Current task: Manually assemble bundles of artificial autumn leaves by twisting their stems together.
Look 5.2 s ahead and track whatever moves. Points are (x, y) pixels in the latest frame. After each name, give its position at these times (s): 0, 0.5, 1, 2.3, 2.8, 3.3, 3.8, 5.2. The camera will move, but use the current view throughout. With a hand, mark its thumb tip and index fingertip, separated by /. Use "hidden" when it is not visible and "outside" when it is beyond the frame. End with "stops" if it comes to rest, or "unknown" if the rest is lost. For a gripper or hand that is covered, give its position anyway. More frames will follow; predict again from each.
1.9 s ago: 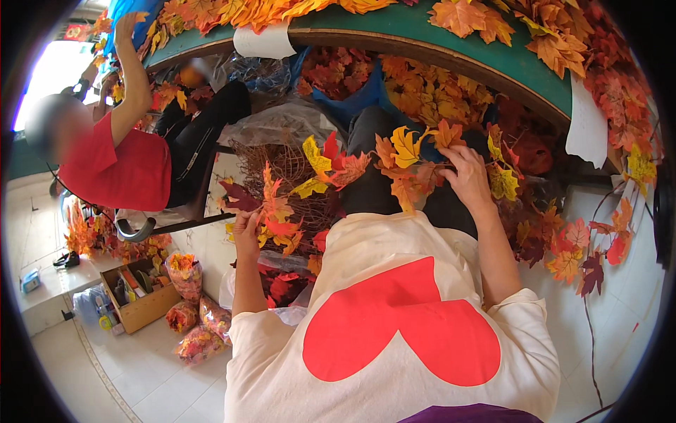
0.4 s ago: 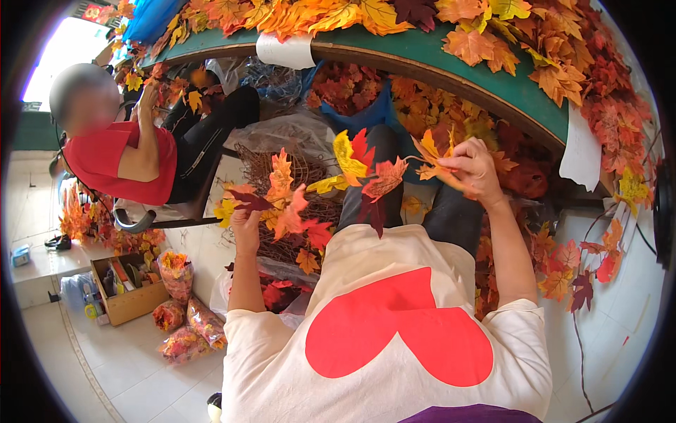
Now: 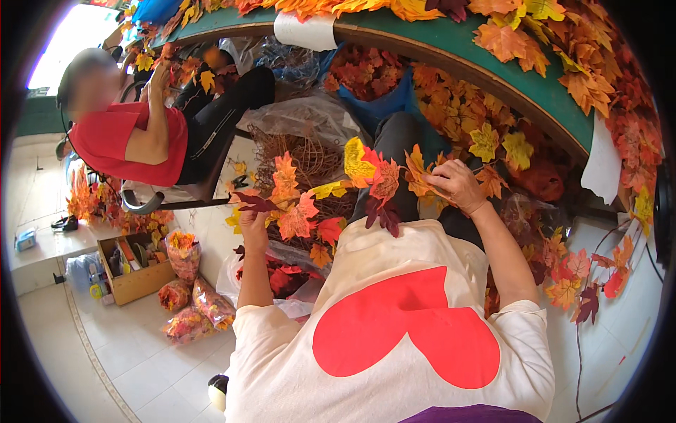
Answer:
artificial autumn leaf garland: (364, 182) (357, 186) (358, 177) (376, 191) (374, 195) (378, 198) (390, 191) (421, 163)
left hand: (264, 211)/(265, 206) (271, 212)/(271, 208) (285, 203)/(285, 201) (322, 213)/(321, 211) (322, 218)/(324, 211) (332, 212)/(333, 207) (346, 209)/(348, 206) (385, 179)/(391, 169)
right hand: (439, 184)/(431, 177) (393, 172)/(390, 159) (421, 165)/(415, 162) (401, 174)/(391, 158) (404, 165)/(406, 160) (434, 159)/(435, 152) (428, 160)/(436, 159) (461, 154)/(449, 144)

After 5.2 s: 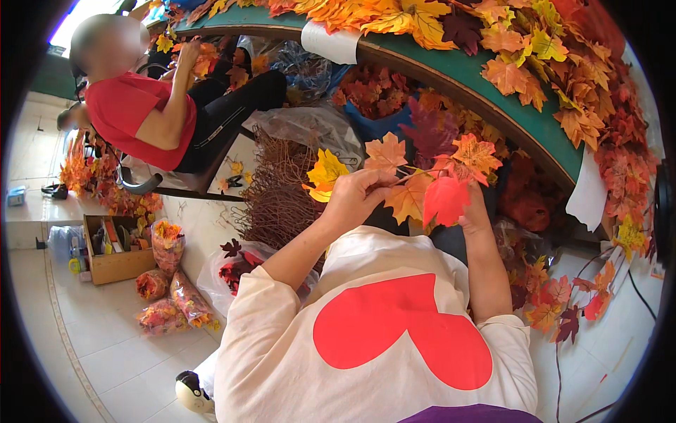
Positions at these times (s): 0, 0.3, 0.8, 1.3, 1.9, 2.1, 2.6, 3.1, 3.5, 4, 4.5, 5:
artificial autumn leaf garland: (420, 178) (414, 181) (413, 169) (410, 161) (455, 175) (495, 176) (522, 172) (505, 168) (501, 169) stops
left hand: (386, 189)/(392, 180) (385, 186)/(394, 184) (396, 169)/(402, 165) (425, 127)/(430, 125) (462, 146)/(465, 134) (503, 156)/(505, 146) (539, 152)/(542, 143) (520, 153)/(518, 146) (514, 159)/(511, 151) (511, 165)/(509, 156) (510, 169)/(507, 161) (513, 167)/(512, 157)
right hand: (458, 174)/(448, 164) (454, 168)/(446, 162) (449, 155)/(442, 146) (426, 186)/(421, 183) (446, 198)/(444, 198) (484, 209)/(482, 209) (529, 199)/(522, 201) (520, 200)/(513, 202) (512, 204)/(506, 207) (506, 208)/(499, 211) (505, 212)/(495, 216) (505, 209)/(498, 211)

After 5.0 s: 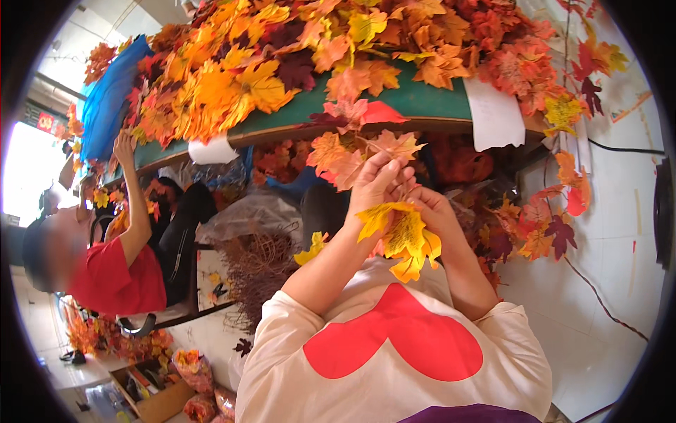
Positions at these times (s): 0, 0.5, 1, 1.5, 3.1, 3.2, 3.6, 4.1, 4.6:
artificial autumn leaf garland: (380, 174) (371, 180) (380, 188) (388, 186) (379, 199) (379, 198) (384, 203) (391, 206) (391, 206)
left hand: (390, 162)/(387, 153) (387, 173)/(390, 166) (393, 172)/(394, 169) (388, 170)/(401, 168) (349, 208)/(373, 219) (353, 212)/(375, 218) (372, 224)/(383, 219) (388, 190)/(398, 190) (386, 194)/(397, 188)
right hand: (409, 200)/(405, 205) (406, 199)/(401, 202) (412, 191)/(408, 196) (437, 175)/(416, 170) (421, 185)/(409, 185) (420, 186)/(407, 185) (413, 193)/(399, 189) (419, 196)/(406, 196) (416, 195)/(404, 194)

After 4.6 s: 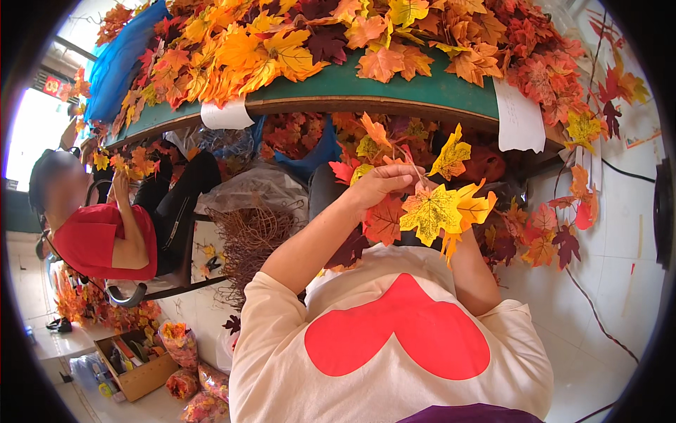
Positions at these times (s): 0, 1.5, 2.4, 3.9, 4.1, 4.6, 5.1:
artificial autumn leaf garland: (414, 190) (382, 183) (384, 175) (340, 192) (290, 207) (267, 196) (255, 163)
bunch of yellow and orange leaves: hidden hidden (403, 226) (501, 264) (566, 261) hidden outside
left hand: (411, 178)/(422, 173) (398, 159)/(400, 166) (365, 129)/(370, 131) (281, 182)/(271, 180) (231, 206)/(225, 200) (226, 208)/(224, 209) (245, 176)/(248, 175)
right hand: (441, 182)/(428, 180) (424, 206)/(411, 186) (406, 213)/(401, 206) (483, 242)/(475, 243) (548, 248)/(535, 241) unknown

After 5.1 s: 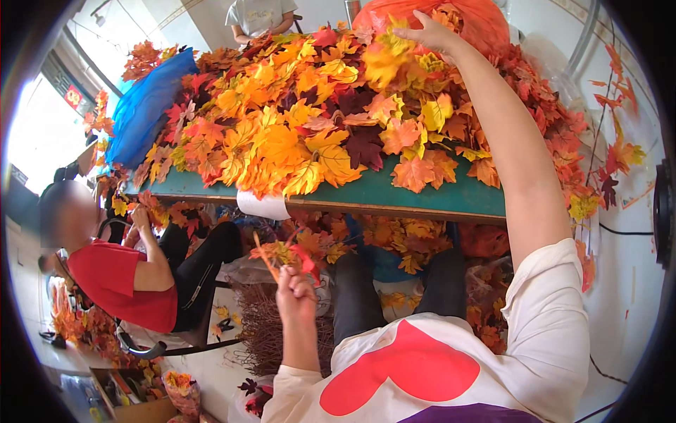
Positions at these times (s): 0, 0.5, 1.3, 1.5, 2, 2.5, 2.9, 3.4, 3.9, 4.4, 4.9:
artificial autumn leaf garland: (290, 257) (458, 201) (428, 210) (426, 208) (424, 210) (406, 211) (399, 212) (403, 213) (418, 245) stops
red-orange veined maple leaf: hidden hidden hidden hidden hidden hidden hidden hidden (480, 305) (449, 292) (448, 302)
left hand: (281, 268)/(285, 268) (459, 262)/(461, 263) (413, 245)/(420, 247) (413, 248)/(421, 251) (413, 249)/(420, 251) (406, 252)/(413, 256) (401, 253)/(408, 257) (409, 243)/(415, 248) (437, 277)/(443, 281) (444, 275)/(447, 278) (445, 272)/(449, 269)
right hand: (396, 27)/(412, 13) (578, 110)/(569, 99) (517, 140)/(517, 140) (520, 142)/(519, 141) (546, 133)/(548, 130) (409, 64)/(407, 54) (400, 67)/(395, 65) (453, 23)/(466, 27) (485, 281)/(479, 277) (460, 286)/(461, 280) (462, 287)/(465, 280)

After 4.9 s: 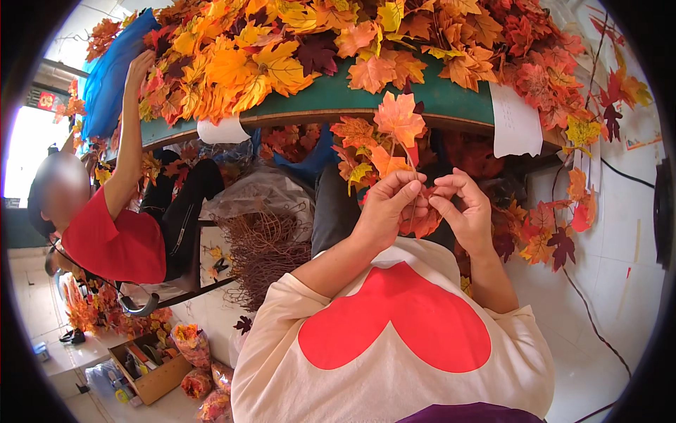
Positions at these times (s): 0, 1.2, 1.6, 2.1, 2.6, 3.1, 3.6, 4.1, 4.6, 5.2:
artificial autumn leaf garland: (384, 150) (388, 152) (389, 151) (381, 144) (356, 144) (357, 123) (337, 116) (341, 124) (350, 109) (379, 130)
red-orange veined maple leaf: (419, 217) (419, 214) (426, 209) (417, 185) (407, 160) (396, 135) (385, 116) (388, 132) (405, 109) (428, 127)
golden yellow maple leaf: hidden hidden hidden hidden hidden (222, 71) (222, 71) (230, 58) (442, 35) (437, 200)
left hand: (413, 181)/(420, 178) (418, 183)/(426, 189) (419, 192)/(426, 189) (399, 191)/(401, 185) (379, 177)/(390, 172) (366, 145)/(376, 137) (357, 139)/(370, 133) (360, 144)/(371, 138) (377, 132)/(384, 126) (412, 160)/(414, 154)
right hand: (435, 199)/(438, 191) (433, 191)/(440, 182) (433, 171)/(436, 160) (414, 174)/(416, 168) (392, 160)/(380, 147) (381, 72)/(374, 63) (273, 46)/(271, 43) (279, 37)/(276, 38) (518, 18)/(517, 25) (433, 172)/(434, 162)

